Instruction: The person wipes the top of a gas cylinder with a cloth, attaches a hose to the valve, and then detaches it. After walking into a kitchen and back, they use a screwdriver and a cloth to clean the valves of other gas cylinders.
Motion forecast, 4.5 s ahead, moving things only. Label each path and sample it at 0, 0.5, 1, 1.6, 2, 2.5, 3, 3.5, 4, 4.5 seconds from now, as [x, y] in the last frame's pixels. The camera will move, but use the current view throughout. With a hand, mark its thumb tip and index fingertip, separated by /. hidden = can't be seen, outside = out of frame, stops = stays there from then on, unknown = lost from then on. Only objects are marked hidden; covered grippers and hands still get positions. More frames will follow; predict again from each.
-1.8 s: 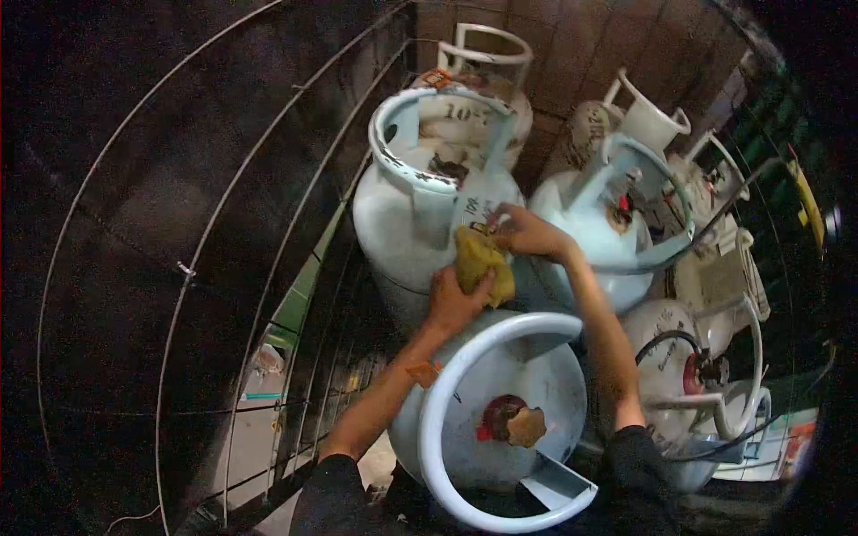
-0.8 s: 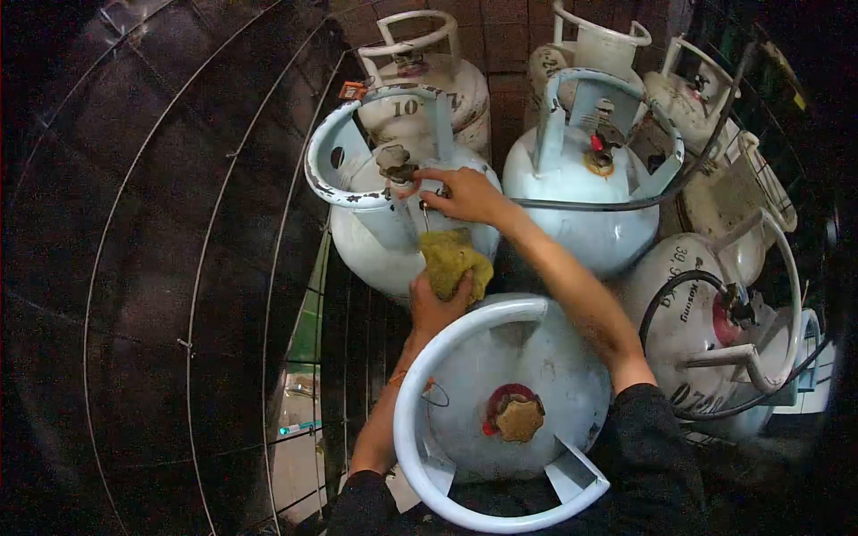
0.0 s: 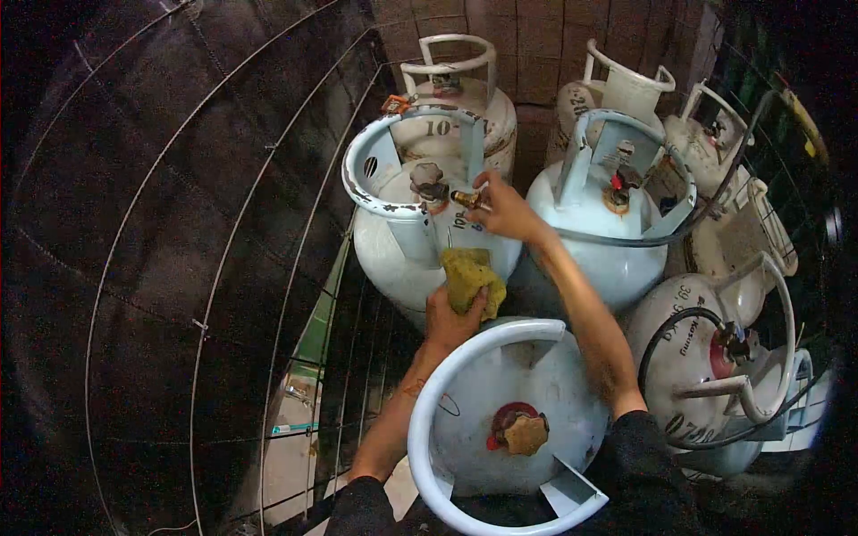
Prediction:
yellow cloth: [472, 280] [478, 276] [473, 276] [469, 275] [473, 275] [476, 274] [490, 228] [464, 221] [467, 222] [460, 235]
red-handled screwdriver: [450, 247] [460, 239] [452, 242] hidden hidden hidden [492, 264] hidden hidden hidden
left hand: [484, 291]/[476, 283] [491, 286]/[481, 277] [484, 288]/[474, 277] [481, 291]/[470, 277] [483, 291]/[472, 275] [487, 293]/[475, 274] [473, 220]/[474, 222] [480, 218]/[463, 218] [481, 224]/[467, 219] [475, 240]/[461, 242]
right hand: [469, 217]/[479, 186] [452, 208]/[466, 185] [451, 195]/[468, 194] [455, 200]/[466, 194] [447, 194]/[460, 201] [454, 184]/[459, 196] [454, 202]/[466, 188] [457, 192]/[469, 195] [452, 204]/[468, 189] [459, 214]/[475, 193]

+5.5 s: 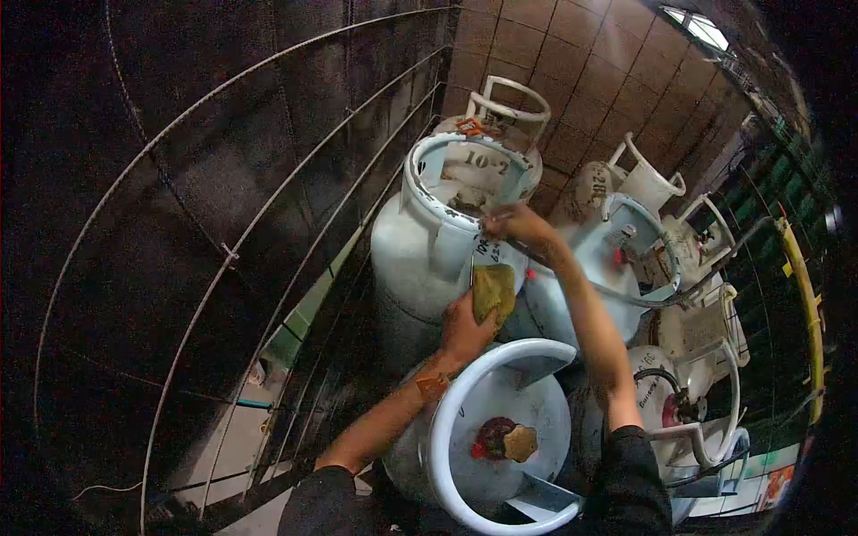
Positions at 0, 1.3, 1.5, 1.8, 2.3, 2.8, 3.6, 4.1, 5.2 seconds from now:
yellow cloth: [493, 291] [494, 294] [493, 293] [492, 296] [492, 293] [491, 289] [494, 249] [496, 249] [499, 256]
red-handled screwdriver: [473, 279] [476, 280] [475, 278] [476, 280] [474, 278] [471, 278] [378, 303] [356, 348] [358, 349]
left hand: [494, 308]/[484, 292] [497, 315]/[487, 295] [496, 314]/[487, 295] [499, 314]/[487, 297] [496, 313]/[488, 293] [505, 311]/[485, 288] [418, 315]/[412, 312] [381, 346]/[379, 343] [386, 349]/[383, 347]
right hand: [488, 222]/[490, 217] [491, 228]/[492, 209] [482, 225]/[483, 224] [489, 227]/[497, 215] [486, 228]/[492, 210] [502, 250]/[500, 235] [480, 244]/[481, 226] [481, 229]/[489, 214] [483, 236]/[482, 229]

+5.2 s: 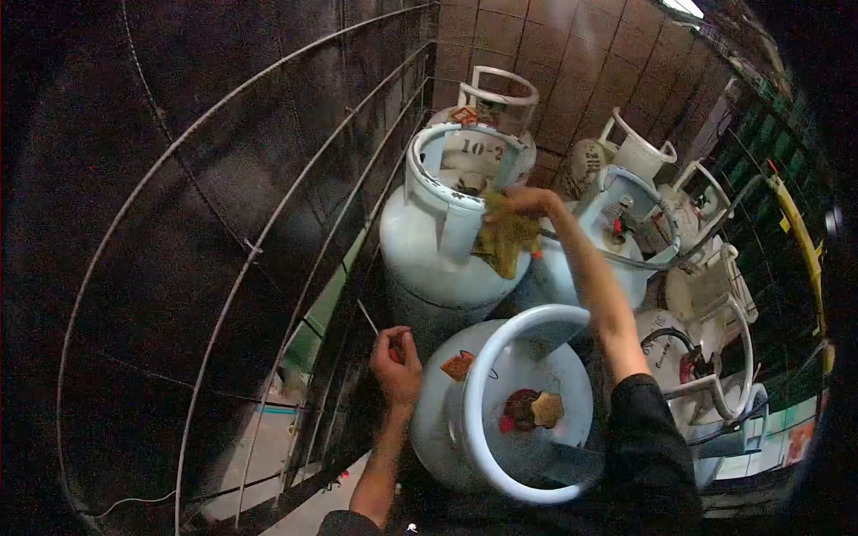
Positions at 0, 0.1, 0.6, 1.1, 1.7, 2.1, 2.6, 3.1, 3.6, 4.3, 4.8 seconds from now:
yellow cloth: [505, 234] [508, 232] [503, 235] [561, 242] [543, 283] [558, 297] [562, 295] [557, 297] [546, 300] [551, 296] [571, 289]
black gas hose with brass fitting: [649, 264] [650, 265] [646, 264] [660, 265] [660, 265] [660, 265] [644, 265] [632, 264] [611, 260] [625, 259] [642, 262]
red-handled screwdriver: [381, 335] [382, 339] [405, 320] [452, 293] [500, 266] [524, 292] [524, 294] [520, 296] [509, 298] [522, 290] [572, 250]
left hand: [408, 332]/[404, 330] [407, 334]/[404, 334] [432, 314]/[429, 313] [493, 285]/[485, 263] [528, 271]/[527, 250] [550, 255]/[549, 247] [497, 210]/[500, 206] [499, 207]/[498, 200] [483, 202]/[484, 199] [494, 203]/[490, 202] [574, 261]/[561, 256]
right hand: [488, 217]/[486, 211] [486, 221]/[486, 216] [499, 215]/[494, 191] [559, 223]/[559, 211] [548, 266]/[527, 264] [570, 255]/[556, 268] [568, 259]/[556, 271] [561, 260]/[552, 271] [551, 263]/[541, 274] [558, 261]/[547, 271] [594, 257]/[574, 253]

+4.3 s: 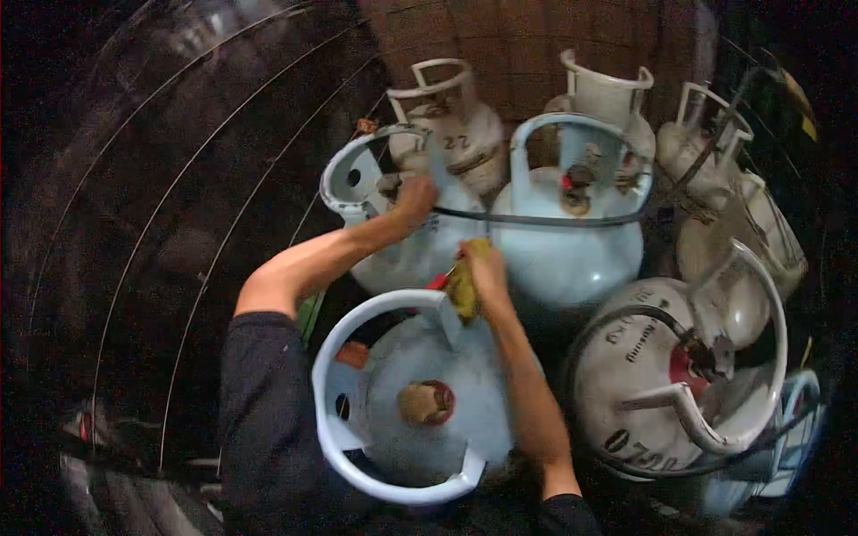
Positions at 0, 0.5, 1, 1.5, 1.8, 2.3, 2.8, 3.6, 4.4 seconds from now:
yellow cloth: [465, 281] [458, 271] [462, 279] [466, 280] [437, 266] [398, 220] [382, 192] [419, 216] [423, 196]
red-handled screwdriver: [442, 279] [494, 225] [544, 171] [558, 191] [550, 187] stops
left hand: [423, 196]/[421, 196] [450, 241]/[451, 236] [568, 167]/[557, 165] [579, 161]/[567, 168] [538, 164]/[527, 156] [405, 168]/[394, 164] [361, 129]/[370, 125] [405, 201]/[416, 189] [415, 207]/[417, 193]
right hand: [463, 242]/[460, 255] [482, 230]/[455, 231] [485, 245]/[477, 251] [483, 241]/[468, 244] [472, 241]/[456, 240] [413, 224]/[423, 206] [405, 177]/[410, 173] [426, 233]/[432, 238] [432, 210]/[437, 206]

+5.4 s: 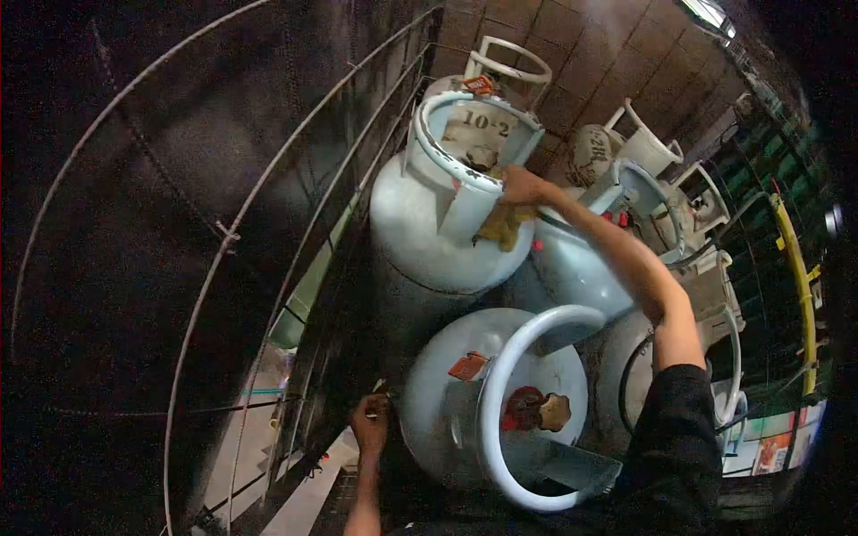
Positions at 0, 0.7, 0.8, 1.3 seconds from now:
left hand: [380, 399]/[381, 396] [381, 382]/[378, 381] [382, 383]/[379, 382] [393, 382]/[388, 382]
right hand: [498, 208]/[504, 194] [492, 189]/[492, 192] [491, 186]/[492, 193] [499, 190]/[505, 182]

